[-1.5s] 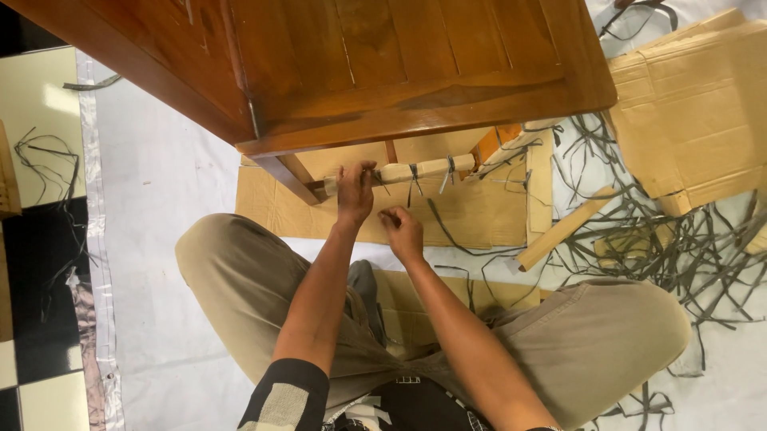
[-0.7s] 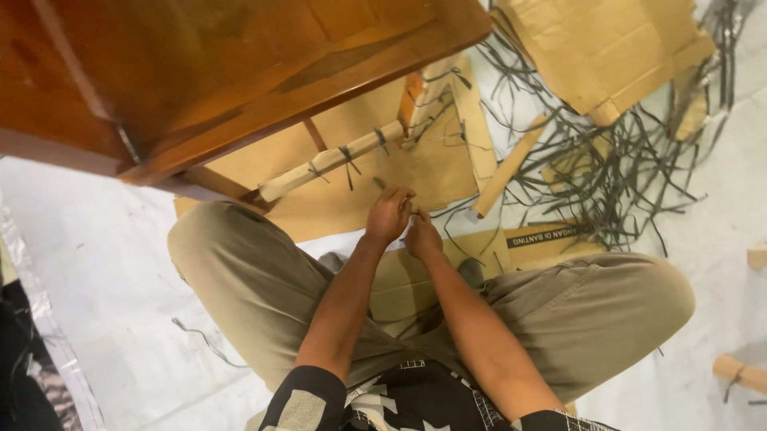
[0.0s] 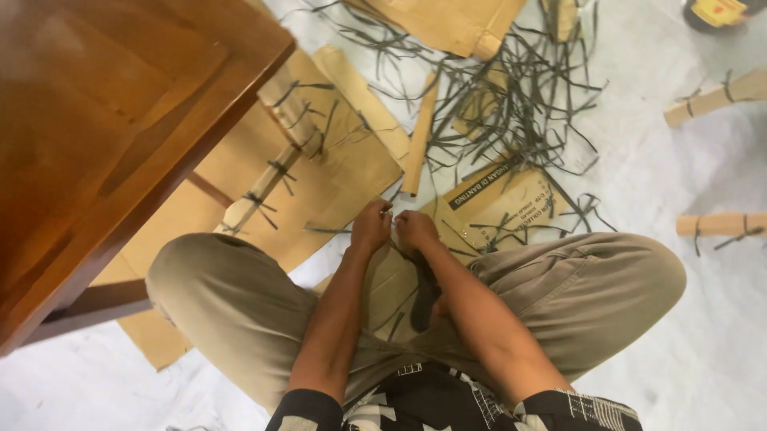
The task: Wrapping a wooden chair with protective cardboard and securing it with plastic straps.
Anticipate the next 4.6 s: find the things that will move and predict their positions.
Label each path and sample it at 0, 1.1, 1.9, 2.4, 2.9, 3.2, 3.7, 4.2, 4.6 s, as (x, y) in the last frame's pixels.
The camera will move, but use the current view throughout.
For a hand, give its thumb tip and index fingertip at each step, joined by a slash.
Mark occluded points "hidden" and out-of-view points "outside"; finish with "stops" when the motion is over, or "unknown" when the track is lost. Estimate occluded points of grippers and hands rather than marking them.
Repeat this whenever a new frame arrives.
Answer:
short black plastic strap: hidden (502, 167) (425, 203) (403, 215) (379, 227) (400, 217) (385, 206) (373, 222) (376, 226)
long black plastic strap: hidden (495, 170) (427, 196) (415, 201) (404, 191) (400, 187) (395, 183) (386, 183) (386, 183)
left hand: (388, 216)/(390, 207) (404, 216)/(413, 212) (398, 211)/(397, 204) (404, 207)/(401, 205) (374, 204)/(371, 200) (360, 194)/(362, 192) (359, 189)/(348, 174) (378, 194)/(377, 197) (360, 195)/(349, 187)
right hand: (400, 222)/(398, 220) (488, 171)/(496, 165) (410, 213)/(434, 193) (393, 216)/(410, 208) (373, 228)/(375, 231) (401, 213)/(410, 215) (391, 212)/(386, 202) (371, 231)/(368, 230) (378, 225)/(383, 217)

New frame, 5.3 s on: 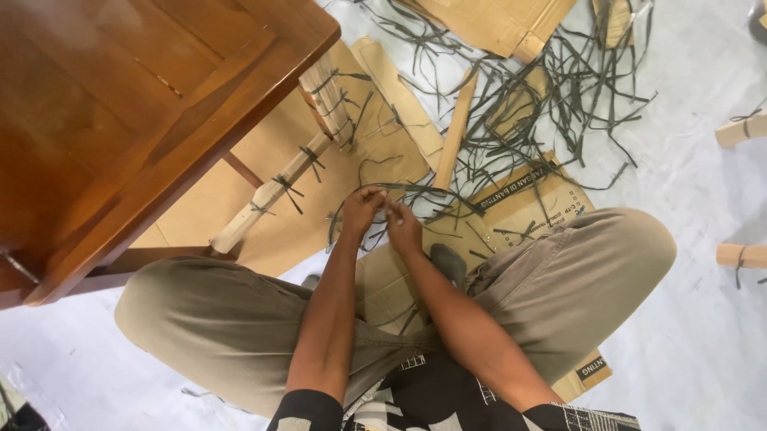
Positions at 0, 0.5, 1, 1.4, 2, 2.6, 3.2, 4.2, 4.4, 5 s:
short black plastic strap: (385, 204) (368, 211) (340, 223) (314, 234) (301, 246) (267, 240) (259, 234) (248, 245) stops
left hand: (389, 196)/(386, 192) (368, 230)/(368, 225) (295, 240)/(288, 231) (260, 236)/(244, 214) (264, 234)/(249, 224) (243, 226)/(242, 220) (238, 217)/(240, 215) (231, 232)/(230, 231) (234, 235)/(231, 234) (231, 238)/(233, 239)
right hand: (387, 214)/(388, 208) (370, 186)/(365, 183) (333, 220)/(333, 217) (310, 239)/(312, 237) (299, 245)/(298, 244) (261, 236)/(260, 231) (253, 238)/(251, 233) (259, 257)/(255, 258) (263, 263)/(261, 264) (260, 258)/(261, 262)

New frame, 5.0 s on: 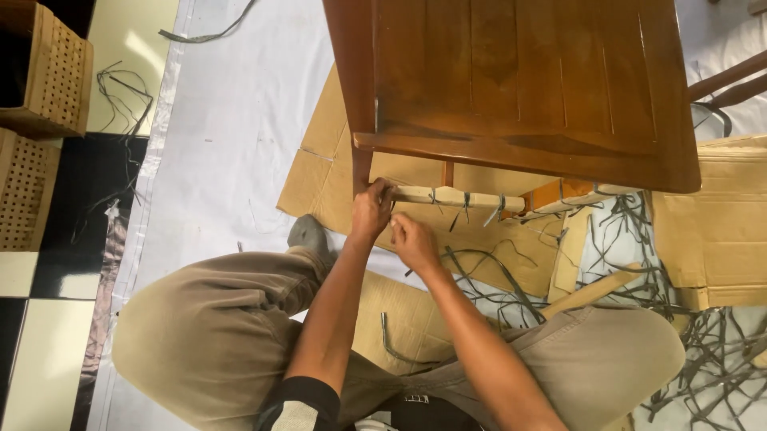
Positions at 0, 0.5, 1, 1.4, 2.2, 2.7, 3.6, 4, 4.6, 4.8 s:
short black plastic strap: (392, 207) (399, 180) (411, 182) (407, 193) (399, 195) (395, 203) (398, 203) (402, 197) (396, 194) (399, 191)
left hand: (393, 190)/(392, 192) (402, 192)/(400, 192) (407, 185)/(407, 182) (409, 180)/(407, 181) (401, 179)/(396, 186) (401, 178)/(394, 189) (394, 206)/(393, 211) (402, 209)/(401, 207) (385, 209)/(388, 208) (391, 198)/(389, 200)
right hand: (394, 224)/(388, 226) (402, 170)/(399, 178) (429, 179)/(414, 195) (416, 196)/(414, 190) (393, 201)/(394, 197) (394, 213)/(396, 211) (394, 224)/(390, 223) (408, 201)/(410, 196) (397, 192)/(397, 189) (398, 192)/(397, 188)

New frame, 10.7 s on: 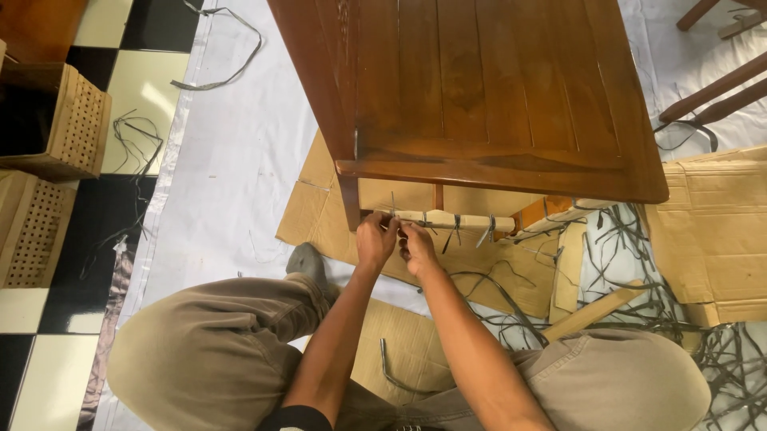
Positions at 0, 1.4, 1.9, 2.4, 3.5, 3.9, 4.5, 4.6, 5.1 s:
left hand: (397, 218)/(392, 223) (385, 209)/(385, 212) (388, 210)/(387, 208) (397, 212)/(394, 216) (391, 219)/(392, 214) (390, 219)/(392, 215) (388, 215)/(392, 212) (388, 215)/(391, 211) (396, 216)/(393, 216)
right hand: (399, 220)/(401, 226) (392, 235)/(390, 235) (395, 231)/(394, 233) (393, 216)/(390, 215) stops

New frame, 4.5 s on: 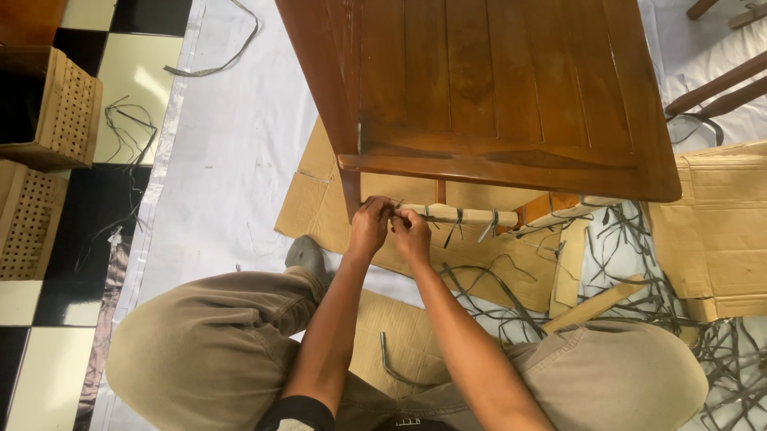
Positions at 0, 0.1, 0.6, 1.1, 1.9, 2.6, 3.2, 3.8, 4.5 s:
left hand: (388, 210)/(392, 207) (388, 210)/(391, 205) (396, 210)/(392, 210) (390, 204)/(389, 205) (390, 200)/(386, 204) (390, 222)/(389, 202) (413, 268)/(415, 260) (431, 280)/(429, 267) (431, 277)/(430, 266)
right hand: (391, 219)/(391, 214) (391, 218)/(391, 213) (394, 214)/(393, 211) (391, 223)/(392, 223) (393, 233)/(393, 237) (392, 259)/(394, 261) (432, 284)/(433, 281) (437, 296)/(436, 291) (465, 288)/(472, 284)

